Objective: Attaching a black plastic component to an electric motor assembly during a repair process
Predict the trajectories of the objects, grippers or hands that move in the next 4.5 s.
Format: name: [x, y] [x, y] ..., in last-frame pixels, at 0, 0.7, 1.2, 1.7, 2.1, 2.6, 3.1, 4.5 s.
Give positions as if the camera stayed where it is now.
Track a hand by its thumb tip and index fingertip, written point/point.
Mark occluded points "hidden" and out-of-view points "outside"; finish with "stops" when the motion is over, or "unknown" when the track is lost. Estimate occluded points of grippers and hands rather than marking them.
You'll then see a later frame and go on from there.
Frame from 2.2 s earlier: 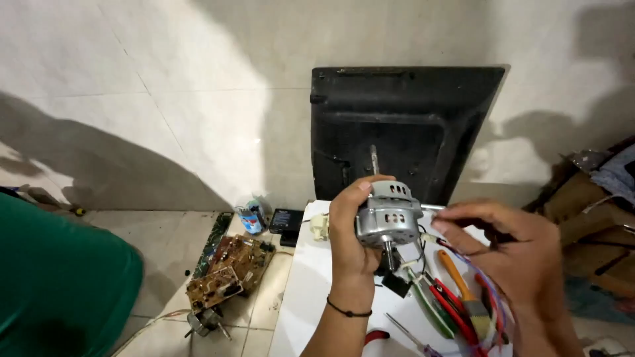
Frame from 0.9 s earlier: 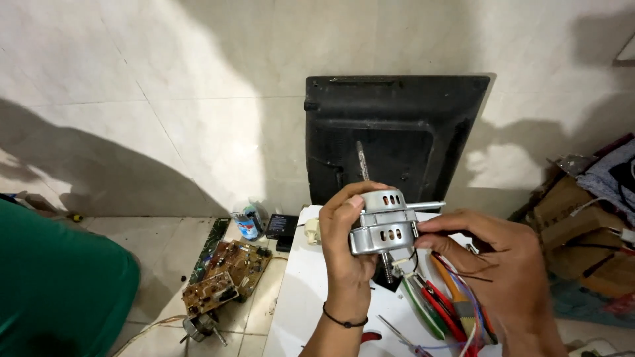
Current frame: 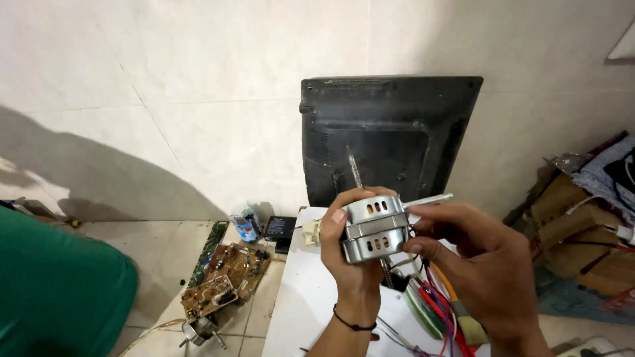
silver electric motor with wires: [375, 228] [375, 229] [389, 231] [389, 241] [376, 252] [420, 242] [407, 241] [321, 229]
left hand: [342, 218]/[372, 195] [341, 226]/[372, 190] [353, 216]/[378, 190] [371, 235]/[391, 204] [345, 236]/[389, 221] [379, 207]/[419, 201] [429, 261]/[421, 215] [323, 245]/[330, 203]
right hand: [408, 251]/[410, 213] [417, 251]/[420, 224] [430, 245]/[437, 228] [433, 247]/[430, 225] [417, 269]/[412, 238] [459, 238]/[454, 218] [442, 244]/[439, 223] [398, 310]/[401, 302]

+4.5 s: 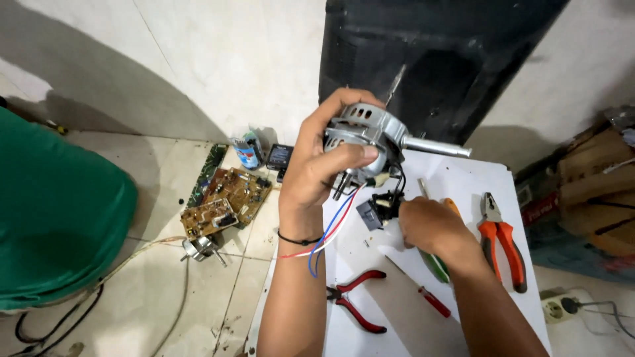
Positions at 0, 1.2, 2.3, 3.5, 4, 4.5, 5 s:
silver electric motor with wires: [364, 141] [397, 166] [422, 197] [418, 203] [417, 204] [415, 202] [410, 201]
small metal nut: hidden [508, 163] hidden [444, 212] [444, 212] hidden hidden
left hand: [365, 161]/[378, 110] [388, 185]/[419, 140] [420, 227]/[455, 178] [409, 231]/[452, 183] [404, 228]/[452, 181] [396, 227]/[446, 183] [393, 224]/[443, 181]
right hand: [411, 241]/[414, 234] [519, 182]/[528, 161] [474, 213]/[456, 206] [470, 226]/[451, 209] [463, 228]/[446, 203] [491, 238]/[443, 212] [485, 235]/[435, 210]

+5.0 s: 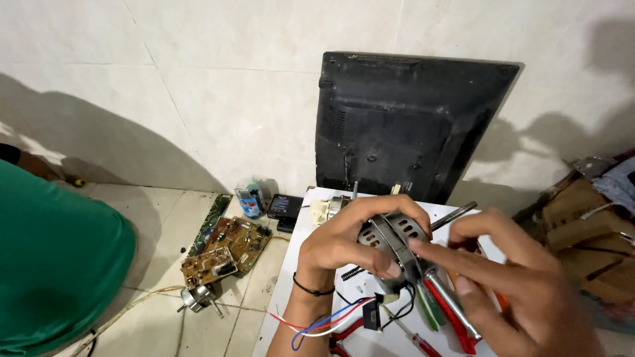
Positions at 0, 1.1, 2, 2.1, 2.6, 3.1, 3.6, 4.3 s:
silver electric motor with wires: [394, 249] [392, 242] [373, 207] [363, 199] [377, 211] [363, 316] [364, 341] [362, 340]
red-handled screwdriver: [417, 338] [417, 338] [417, 338] [417, 338] [417, 338] outside outside outside
left hand: [381, 269]/[420, 231] [378, 263]/[414, 226] [378, 218]/[386, 178] [363, 203]/[373, 171] [353, 189]/[363, 184] [351, 301]/[350, 292] [350, 325]/[353, 319] [355, 325]/[354, 320]
right hand: [460, 279]/[417, 257] [449, 288]/[410, 251] [514, 269]/[490, 246] [467, 311]/[456, 297] outside/[421, 341] outside outside outside

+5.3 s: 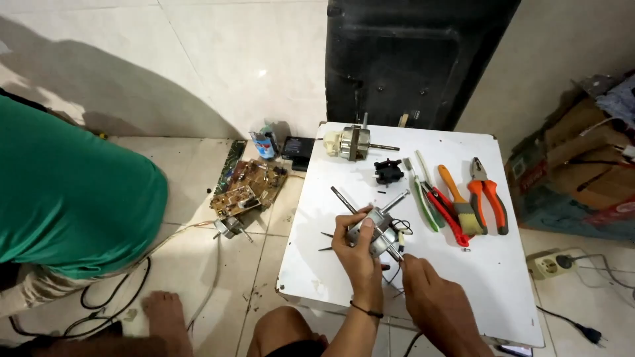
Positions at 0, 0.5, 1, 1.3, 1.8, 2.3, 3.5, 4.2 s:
silver electric motor with wires: [373, 232] [377, 233] [381, 233] [384, 234] [364, 219] [372, 219] [369, 154] [344, 150]
red-handled screwdriver: [399, 257] [402, 249] [398, 257] [405, 260] [444, 253] [426, 257] [390, 204] [390, 204]
left hand: [371, 222]/[365, 222] [376, 225]/[369, 223] [379, 224]/[374, 224] [384, 225]/[377, 226] [351, 212]/[349, 204] [349, 215]/[352, 191] [393, 177]/[360, 129] [374, 164]/[339, 133]
right hand: [406, 281]/[406, 266] [415, 272]/[412, 261] [407, 257]/[408, 285] [414, 256]/[412, 279] [449, 270]/[438, 263] [425, 269]/[431, 253] [394, 192]/[413, 145] [462, 160]/[473, 158]

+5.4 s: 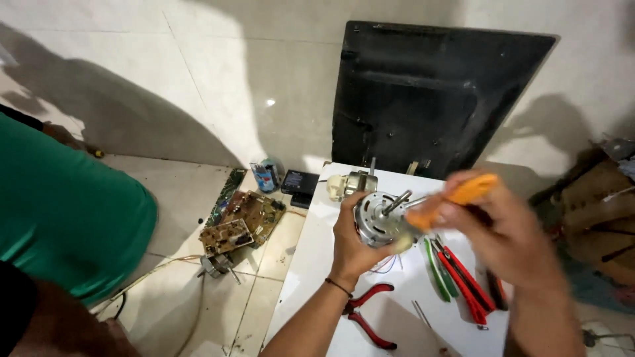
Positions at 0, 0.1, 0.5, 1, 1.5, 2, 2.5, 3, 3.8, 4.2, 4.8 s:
silver electric motor with wires: [381, 219] [379, 219] [373, 214] [378, 215] [393, 232] [392, 237] [350, 218] [355, 217] [376, 217] [377, 217] [358, 198]
black plastic gearbox housing: [405, 240] [405, 240] [405, 240] [405, 240] [405, 240] [405, 240] [405, 240] [402, 236] [467, 194] [457, 198] [447, 203]
orange-handled paintbrush: [439, 208] [449, 204] [421, 224] [407, 227] [531, 186] [451, 204] [483, 244] [478, 255] stops
left hand: [404, 244]/[369, 195] [406, 241]/[369, 194] [406, 236]/[360, 192] [405, 240]/[369, 194] [414, 251]/[382, 203] [415, 257]/[382, 207] [383, 229]/[336, 196] [391, 231]/[341, 194] [404, 240]/[367, 193] [395, 239]/[380, 196] [330, 196]/[379, 196]
right hand: [448, 215]/[443, 190] [472, 208]/[475, 185] [424, 240]/[416, 234] [412, 248]/[401, 234] [621, 184]/[574, 175] [471, 205]/[483, 190] [459, 225]/[473, 215] [396, 255]/[407, 225] [472, 225]/[474, 176] [464, 228]/[454, 175] [447, 229]/[444, 179]

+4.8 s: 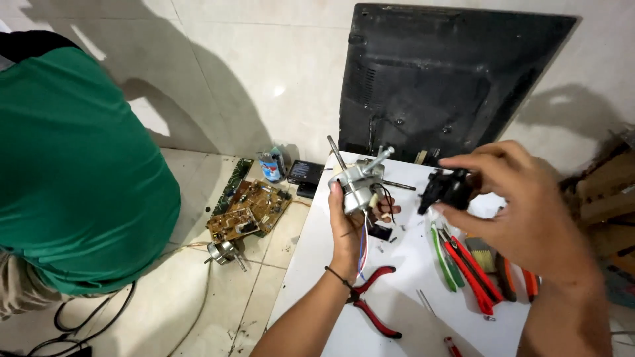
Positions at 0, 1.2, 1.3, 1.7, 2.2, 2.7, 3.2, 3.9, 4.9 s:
silver electric motor with wires: [358, 186] [357, 181] [355, 182] [365, 186] [394, 201] [421, 221] [423, 221] [414, 224] [364, 199]
black plastic gearbox housing: [447, 190] [398, 217] [405, 217] [499, 176] [508, 178] [515, 182] [475, 187] [456, 223] [500, 155]
left hand: [330, 184]/[380, 184] [325, 184]/[372, 171] [323, 184]/[373, 172] [383, 197]/[363, 176] [425, 233]/[382, 171] [440, 256]/[418, 191] [440, 253]/[418, 190] [436, 253]/[414, 196] [392, 219]/[358, 175]
right hand: [448, 217]/[446, 166] [400, 247]/[396, 197] [409, 247]/[407, 195] [517, 183]/[500, 141] [526, 196]/[517, 146] [533, 196]/[519, 137] [512, 202]/[486, 163] [473, 249]/[451, 206] [516, 178]/[519, 129]

